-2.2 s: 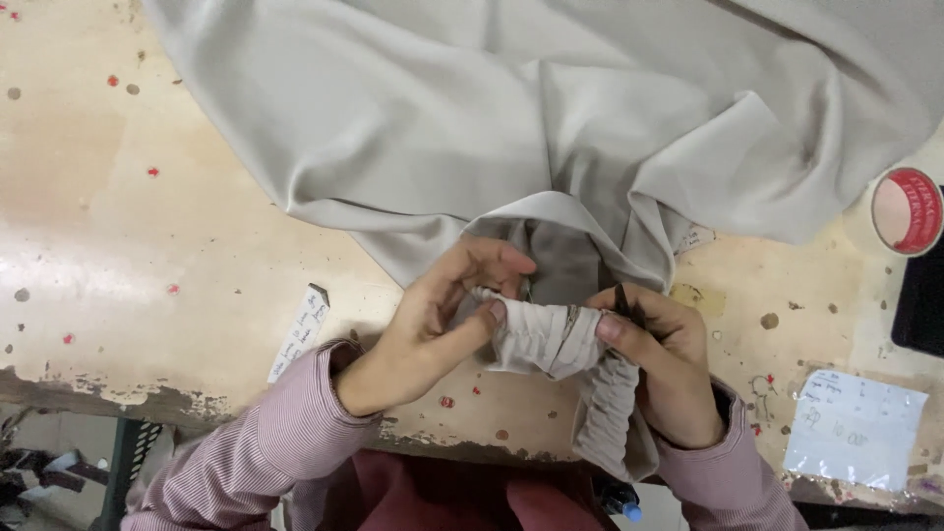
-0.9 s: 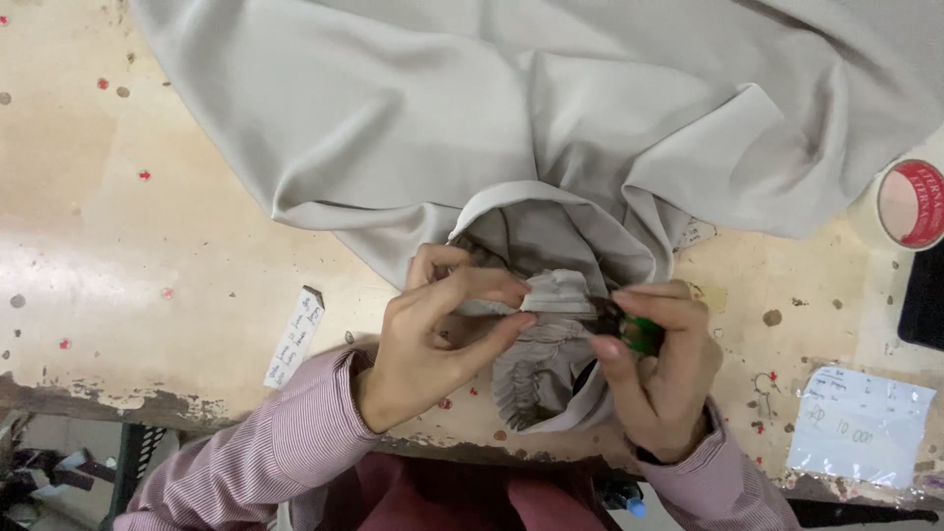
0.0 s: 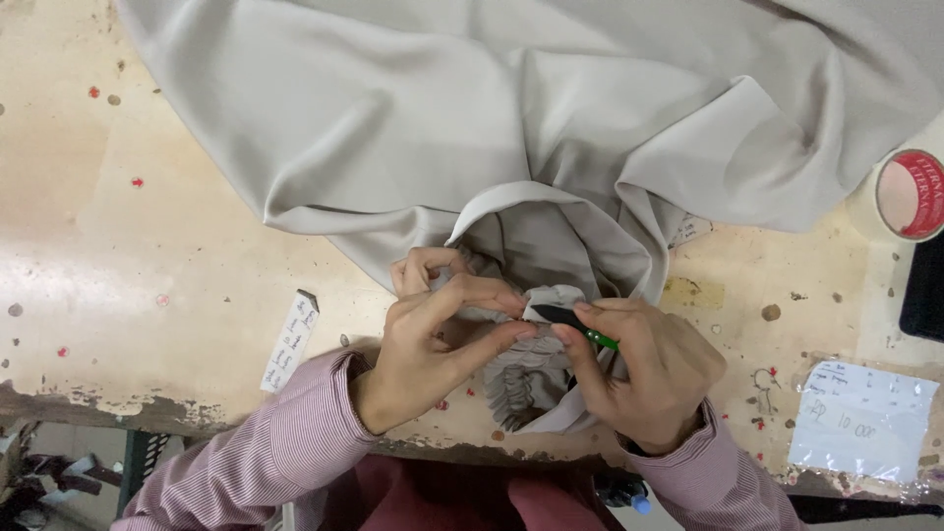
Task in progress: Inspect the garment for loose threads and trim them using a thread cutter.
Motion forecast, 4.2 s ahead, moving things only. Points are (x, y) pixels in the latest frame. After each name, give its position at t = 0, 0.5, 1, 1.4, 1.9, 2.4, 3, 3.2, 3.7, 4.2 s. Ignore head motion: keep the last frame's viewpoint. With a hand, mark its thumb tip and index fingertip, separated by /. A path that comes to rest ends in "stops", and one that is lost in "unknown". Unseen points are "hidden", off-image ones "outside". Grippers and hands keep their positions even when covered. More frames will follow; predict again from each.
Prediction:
green and black thread snips: (583, 327) (587, 324) (591, 324) (602, 322) (633, 322) (589, 348) (575, 345) (585, 341) (594, 346) (579, 331)
left hand: (529, 335)/(514, 306) (526, 331)/(510, 304) (526, 329)/(513, 303) (526, 325)/(531, 303) (512, 339)/(516, 317) (510, 344)/(520, 327) (513, 343)/(519, 324) (516, 342)/(519, 326) (532, 352)/(522, 323) (529, 320)/(525, 321)
right hand: (557, 324)/(585, 311) (560, 317)/(587, 307) (562, 318)/(591, 305) (550, 315)/(550, 309) (594, 322)/(592, 306) (563, 348)/(588, 325) (554, 347)/(587, 321) (559, 342)/(590, 320) (550, 331)/(537, 319) (563, 324)/(550, 302)

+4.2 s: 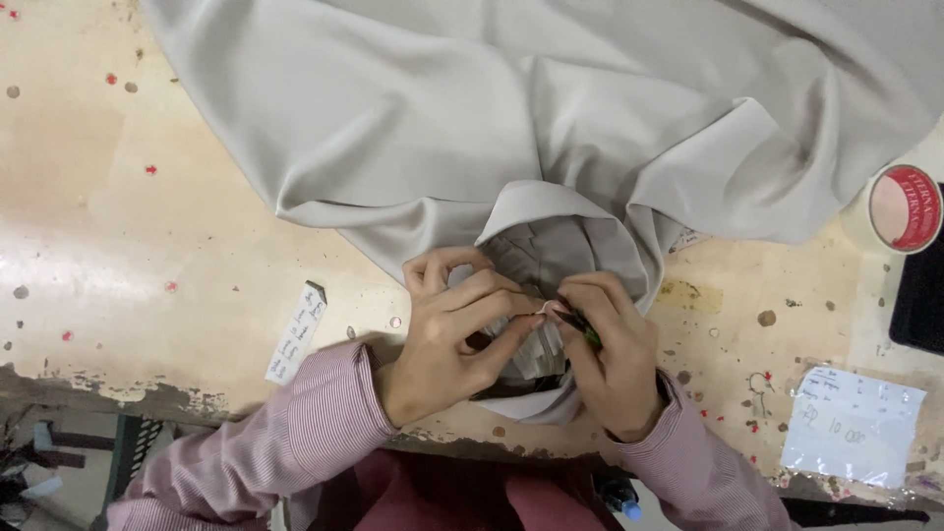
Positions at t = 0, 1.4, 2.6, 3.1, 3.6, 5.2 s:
light grey garment with elastic waistband: (534, 155) (532, 162) (534, 158) (534, 160) (523, 134) (532, 154)
green and black thread snips: (584, 329) (624, 329) (595, 321) (598, 319) (803, 310) (809, 301)
left hand: (539, 314)/(536, 315) (545, 343)/(559, 324) (523, 305)/(541, 303) (526, 306)/(539, 301) (396, 210)/(368, 165) (524, 364)/(532, 357)
right hand: (569, 322)/(557, 300) (586, 318)/(581, 327) (572, 325)/(593, 303) (573, 320)/(597, 298) (790, 314)/(800, 306) (565, 372)/(561, 362)

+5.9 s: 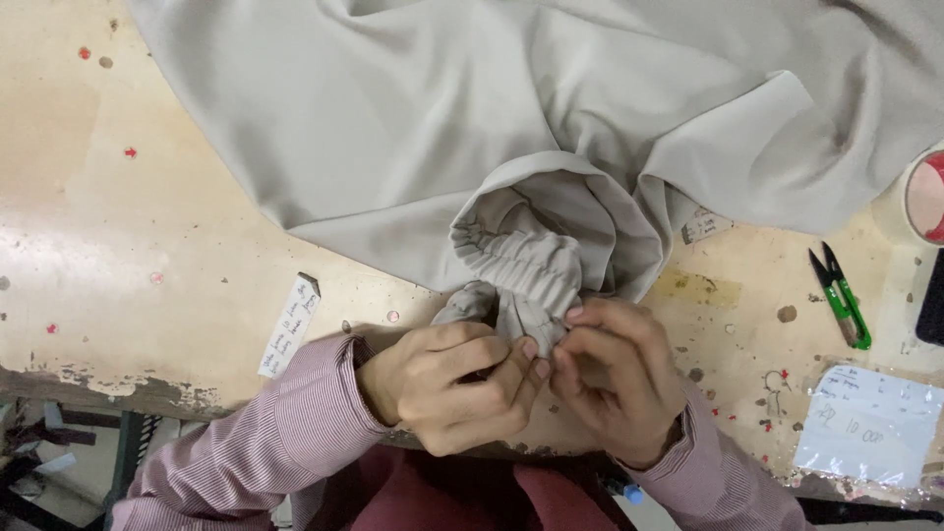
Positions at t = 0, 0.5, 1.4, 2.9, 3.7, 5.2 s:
light grey garment with elastic waistband: (531, 145) (545, 142) (547, 133) (536, 150) (498, 151) (519, 155)
green and black thread snips: (841, 296) (841, 296) (841, 296) (841, 296) (875, 331) (594, 338)
left hand: (540, 372)/(530, 382) (430, 235)/(425, 212) (553, 365)/(553, 336) (558, 347)/(565, 322) (494, 295)/(541, 298) (527, 307)/(535, 326)
right hand: (563, 354)/(571, 339) (598, 277)/(660, 236) (576, 331)/(570, 317) (586, 331)/(594, 325) (879, 324)/(863, 314) (568, 327)/(598, 310)

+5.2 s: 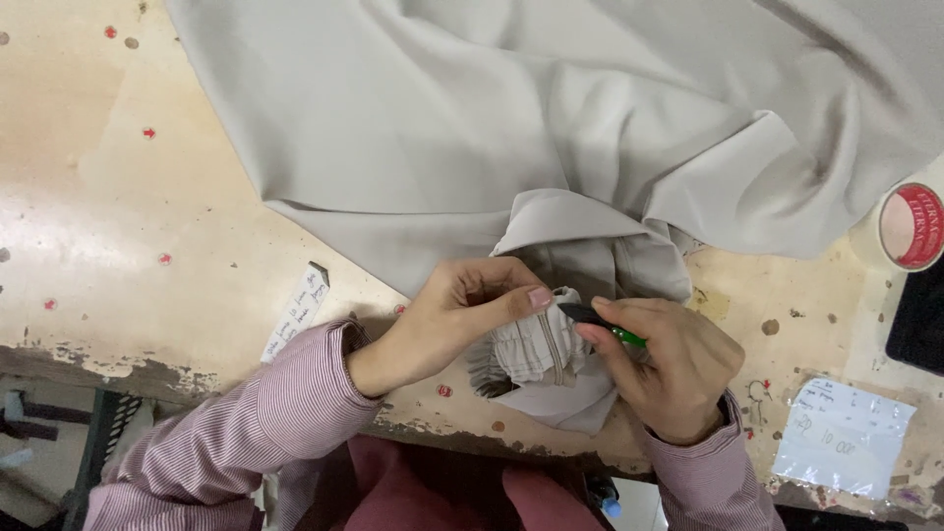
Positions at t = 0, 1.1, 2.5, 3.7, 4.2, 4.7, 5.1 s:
light grey garment with elastic waistband: (546, 155) (554, 124) (557, 152) (558, 144) (570, 113) (564, 79) (551, 80)
green and black thread snips: (608, 326) (811, 353) stops
left hand: (545, 295)/(550, 316) (535, 298)/(544, 308) (566, 315)/(577, 308) (413, 189)/(407, 174) (587, 372)/(606, 355) (640, 332)/(638, 293) (573, 242)/(573, 247)
right hand: (578, 320)/(608, 304) (608, 329)/(602, 264) (612, 286)/(584, 314) (628, 294)/(676, 252) (800, 242)/(762, 263) (637, 287)/(677, 200) (610, 279)/(625, 275)

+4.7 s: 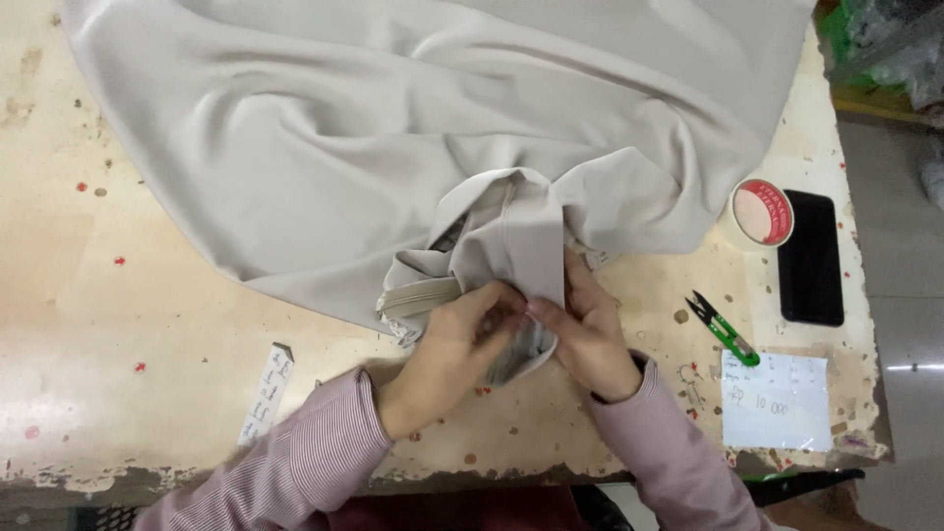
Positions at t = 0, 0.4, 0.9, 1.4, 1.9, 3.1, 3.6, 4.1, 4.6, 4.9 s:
light grey garment with elastic waistband: (450, 162) (435, 158) (447, 169) (456, 174) (462, 175) (442, 182) stops
masking tape roll with red core: (757, 215) (757, 215) (757, 215) (757, 215) (757, 215) (722, 185) (473, 313) (450, 271) (450, 275) (454, 280)
left hand: (536, 335)/(530, 306) (462, 276)/(469, 280) (468, 307)/(475, 287) (497, 328)/(481, 299) (491, 325)/(476, 324) (447, 280)/(451, 261) (472, 368)/(486, 319) (474, 328)/(475, 309) (466, 338)/(474, 322) (468, 335)/(471, 322)
right hand: (528, 302)/(540, 232) (510, 301)/(521, 295) (536, 308)/(532, 305) (529, 317)/(531, 314) (531, 322)/(532, 316) (727, 223)/(767, 211) (507, 292)/(483, 244) (518, 282)/(515, 281) (524, 283)/(522, 277) (506, 300)/(509, 300)

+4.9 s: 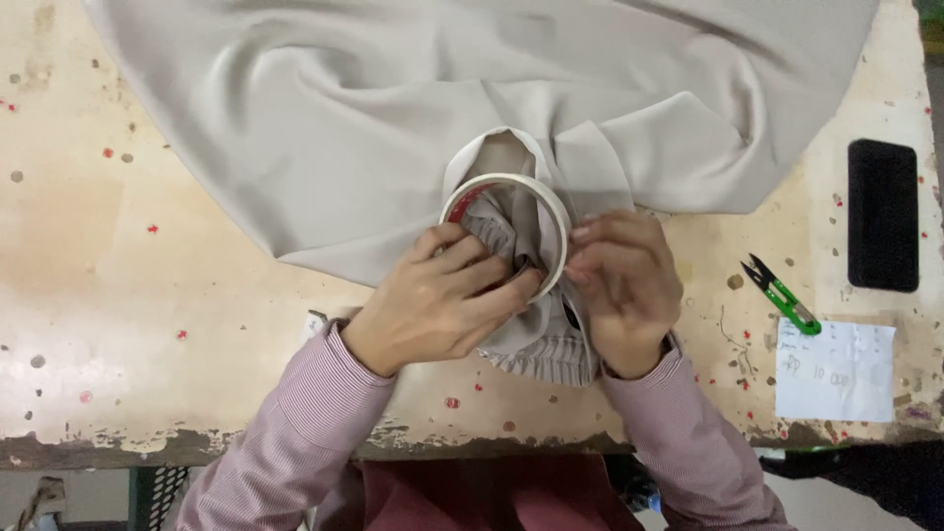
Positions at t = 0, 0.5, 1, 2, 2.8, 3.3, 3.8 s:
light grey garment with elastic waistband: (479, 133) (479, 133) (479, 133) (503, 158) (501, 149) (497, 148) (488, 145)
masking tape roll with red core: (504, 237) (458, 237) (296, 157) (159, 205) stops
torn piece of white tape: hidden (543, 284) (711, 113) (532, 210) (737, 192) (624, 198) (620, 189)
left hand: (524, 297)/(524, 283) (513, 281)/(514, 286) (347, 175)/(328, 137) (430, 219)/(452, 221) (525, 335)/(531, 304) (524, 331)/(529, 301) (514, 328)/(501, 285)
right hand: (563, 259)/(566, 259) (538, 272)/(571, 292) (700, 174)/(735, 151) (475, 353)/(541, 232) (594, 252)/(704, 220) (544, 313)/(605, 220) (557, 284)/(630, 209)

